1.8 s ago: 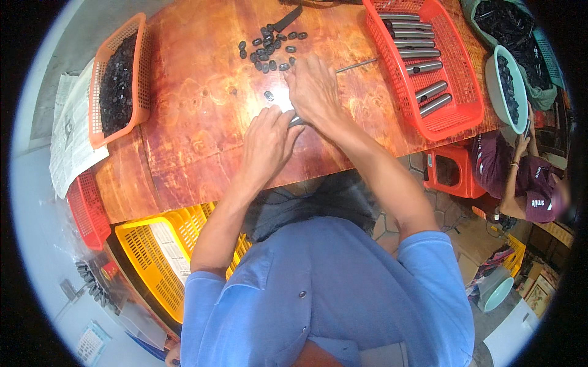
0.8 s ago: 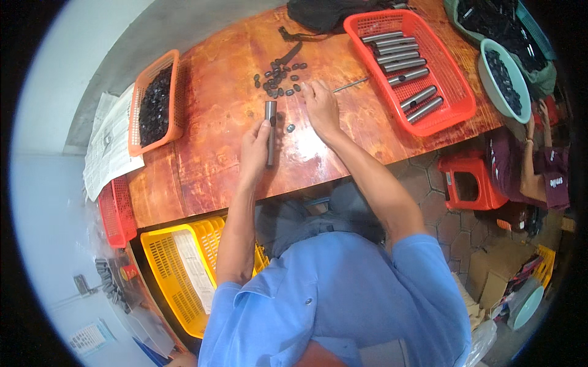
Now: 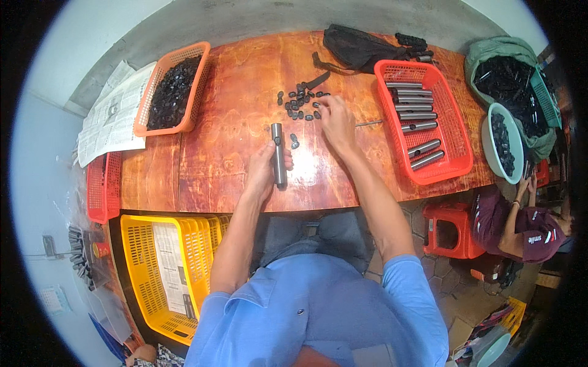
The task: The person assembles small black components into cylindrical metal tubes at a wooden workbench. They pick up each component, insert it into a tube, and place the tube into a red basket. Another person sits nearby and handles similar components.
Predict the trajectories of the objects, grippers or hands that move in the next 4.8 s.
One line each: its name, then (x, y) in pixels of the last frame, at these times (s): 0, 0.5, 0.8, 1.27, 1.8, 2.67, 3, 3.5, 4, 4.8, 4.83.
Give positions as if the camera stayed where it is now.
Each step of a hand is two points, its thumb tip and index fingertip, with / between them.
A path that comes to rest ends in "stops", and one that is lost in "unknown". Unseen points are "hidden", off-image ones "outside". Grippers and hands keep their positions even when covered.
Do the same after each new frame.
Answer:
metal tube with side hole: (278, 155) (282, 155) (283, 155) (284, 154) (285, 154) (286, 155) (283, 159) (285, 165) (295, 163) (309, 163) (309, 163)
small black oval component: hidden hidden (318, 137) (322, 140) (323, 143) (283, 144) (280, 146) hidden hidden hidden hidden
left hand: (270, 141)/(285, 147) (274, 142)/(286, 146) (274, 141)/(288, 144) (276, 141)/(288, 142) (282, 146)/(291, 142) (280, 146)/(289, 135) (279, 145)/(286, 137) (285, 143)/(295, 155) (302, 155)/(307, 158) (313, 171)/(313, 152) (313, 172)/(313, 153)
right hand: (323, 105)/(321, 101) (316, 94)/(312, 90) (319, 136)/(318, 131) (325, 142)/(324, 133) (325, 147)/(325, 139) (287, 149)/(287, 139) (286, 152)/(282, 139) (295, 137)/(294, 129) (307, 138)/(305, 132) (328, 161)/(324, 152) (328, 163)/(324, 153)

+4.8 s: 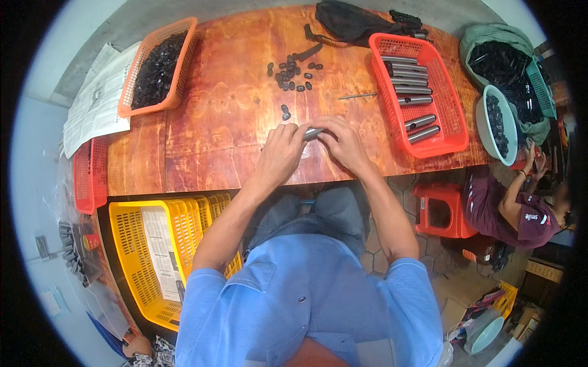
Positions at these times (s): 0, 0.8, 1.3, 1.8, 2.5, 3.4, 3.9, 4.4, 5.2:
metal tube with side hole: (301, 136) (304, 136) (308, 141) (308, 143) (308, 144) (304, 138) (305, 140) (288, 120) (295, 142)
left hand: (305, 145)/(306, 125) (306, 145)/(303, 132) (310, 147)/(306, 134) (306, 154)/(306, 138) (308, 153)/(308, 138) (307, 145)/(306, 130) (307, 150)/(305, 136) (297, 120)/(293, 116) (299, 123)/(309, 129)
right hand: (321, 135)/(317, 125) (303, 102)/(312, 98) (306, 103)/(315, 101) (307, 107)/(313, 103) (311, 110)/(317, 108) (310, 106)/(318, 102) (310, 109)/(318, 105) (313, 91)/(321, 97) (315, 91)/(319, 99)

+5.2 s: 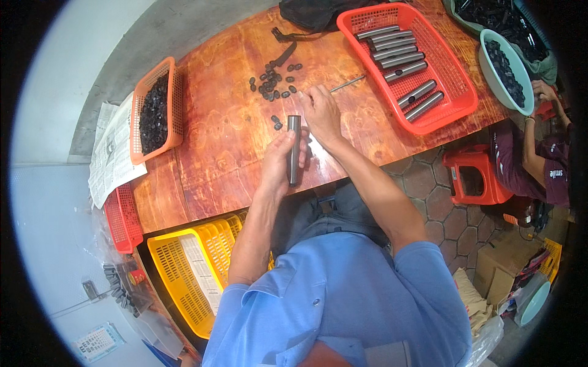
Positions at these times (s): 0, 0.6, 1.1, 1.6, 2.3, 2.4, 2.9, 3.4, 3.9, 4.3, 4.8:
metal tube with side hole: (293, 150) (294, 149) (273, 127) (266, 136) (270, 137) (271, 137) (273, 136) (272, 136) (270, 136) (272, 136) (261, 141)
left hand: (291, 130)/(304, 132) (292, 130)/(306, 131) (276, 113)/(279, 113) (256, 120)/(267, 119) (256, 123)/(272, 117) (255, 124)/(272, 116) (257, 123)/(271, 119) (258, 125)/(269, 118) (257, 125)/(268, 120) (258, 124)/(267, 117) (241, 125)/(260, 120)
right hand: (301, 93)/(308, 99) (300, 94)/(307, 99) (302, 94)/(310, 101) (302, 95)/(309, 99) (286, 76)/(285, 72) (284, 75)/(283, 72) (307, 114)/(305, 104) (312, 117)/(310, 106) (348, 81)/(342, 72) (351, 81)/(353, 80) (347, 86)/(348, 82)

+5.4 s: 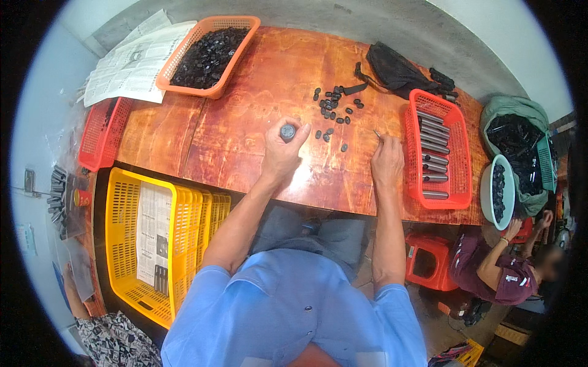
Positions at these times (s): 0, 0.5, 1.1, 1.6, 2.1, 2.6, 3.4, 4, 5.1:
metal tube with side hole: (288, 133) (279, 124) (302, 142) (303, 157) (309, 166) (314, 174) (320, 178) (329, 190) (320, 173)
left hand: (308, 125)/(301, 135) (306, 106)/(296, 128) (279, 104)/(297, 115) (281, 123)/(296, 131) (297, 139)/(314, 141) (308, 149)/(321, 148) (321, 158)/(330, 155) (339, 171)/(343, 167) (324, 178)/(328, 164)
right hand: (383, 142)/(383, 138) (383, 140)/(383, 137) (379, 141)/(380, 138) (373, 146)/(376, 140) (347, 149)/(351, 143) (338, 160)/(342, 150) (328, 170)/(329, 163) (344, 168)/(342, 162) (339, 168)/(336, 155)

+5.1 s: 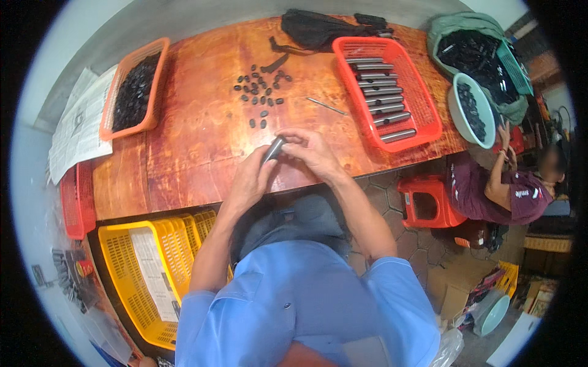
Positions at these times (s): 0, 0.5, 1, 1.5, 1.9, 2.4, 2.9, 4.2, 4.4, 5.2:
metal tube with side hole: (267, 158) (268, 140) (270, 145) (272, 147) (276, 148) (278, 151) (277, 149) (271, 147) (268, 145) (238, 134)
left hand: (273, 161)/(272, 147) (273, 148)/(270, 131) (273, 153)/(273, 134) (276, 156)/(275, 139) (278, 155)/(275, 140) (280, 158)/(276, 144) (278, 156)/(275, 142) (276, 156)/(274, 143) (274, 151)/(271, 138) (228, 121)/(242, 125)
right hand: (283, 146)/(277, 134) (288, 134)/(283, 124) (293, 142)/(287, 132) (291, 144)/(288, 136) (275, 113)/(285, 109) (275, 118)/(286, 113) (275, 116)/(287, 111) (272, 115)/(285, 109) (272, 108)/(285, 107) (267, 140)/(266, 134)

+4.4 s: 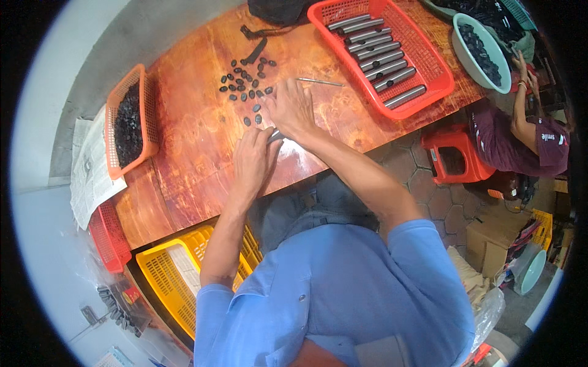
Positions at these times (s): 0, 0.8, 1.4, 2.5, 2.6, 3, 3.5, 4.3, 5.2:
metal tube with side hole: (272, 138) (240, 133) (233, 138) (235, 140) (235, 141) (236, 139) (238, 139) (248, 132) (253, 131)
left hand: (279, 142)/(272, 130) (225, 123)/(241, 122) (220, 123)/(238, 121) (227, 120)/(241, 121) (227, 121)/(241, 123) (233, 121)/(244, 127) (224, 122)/(246, 121) (256, 124)/(255, 119) (258, 123)/(256, 121)
right hand: (266, 98)/(280, 93) (269, 132)/(267, 127) (268, 119)/(268, 113) (261, 124)/(261, 117) (261, 124)/(261, 118) (261, 124)/(261, 118) (261, 124)/(261, 118) (265, 121)/(263, 117) (268, 113)/(266, 117)

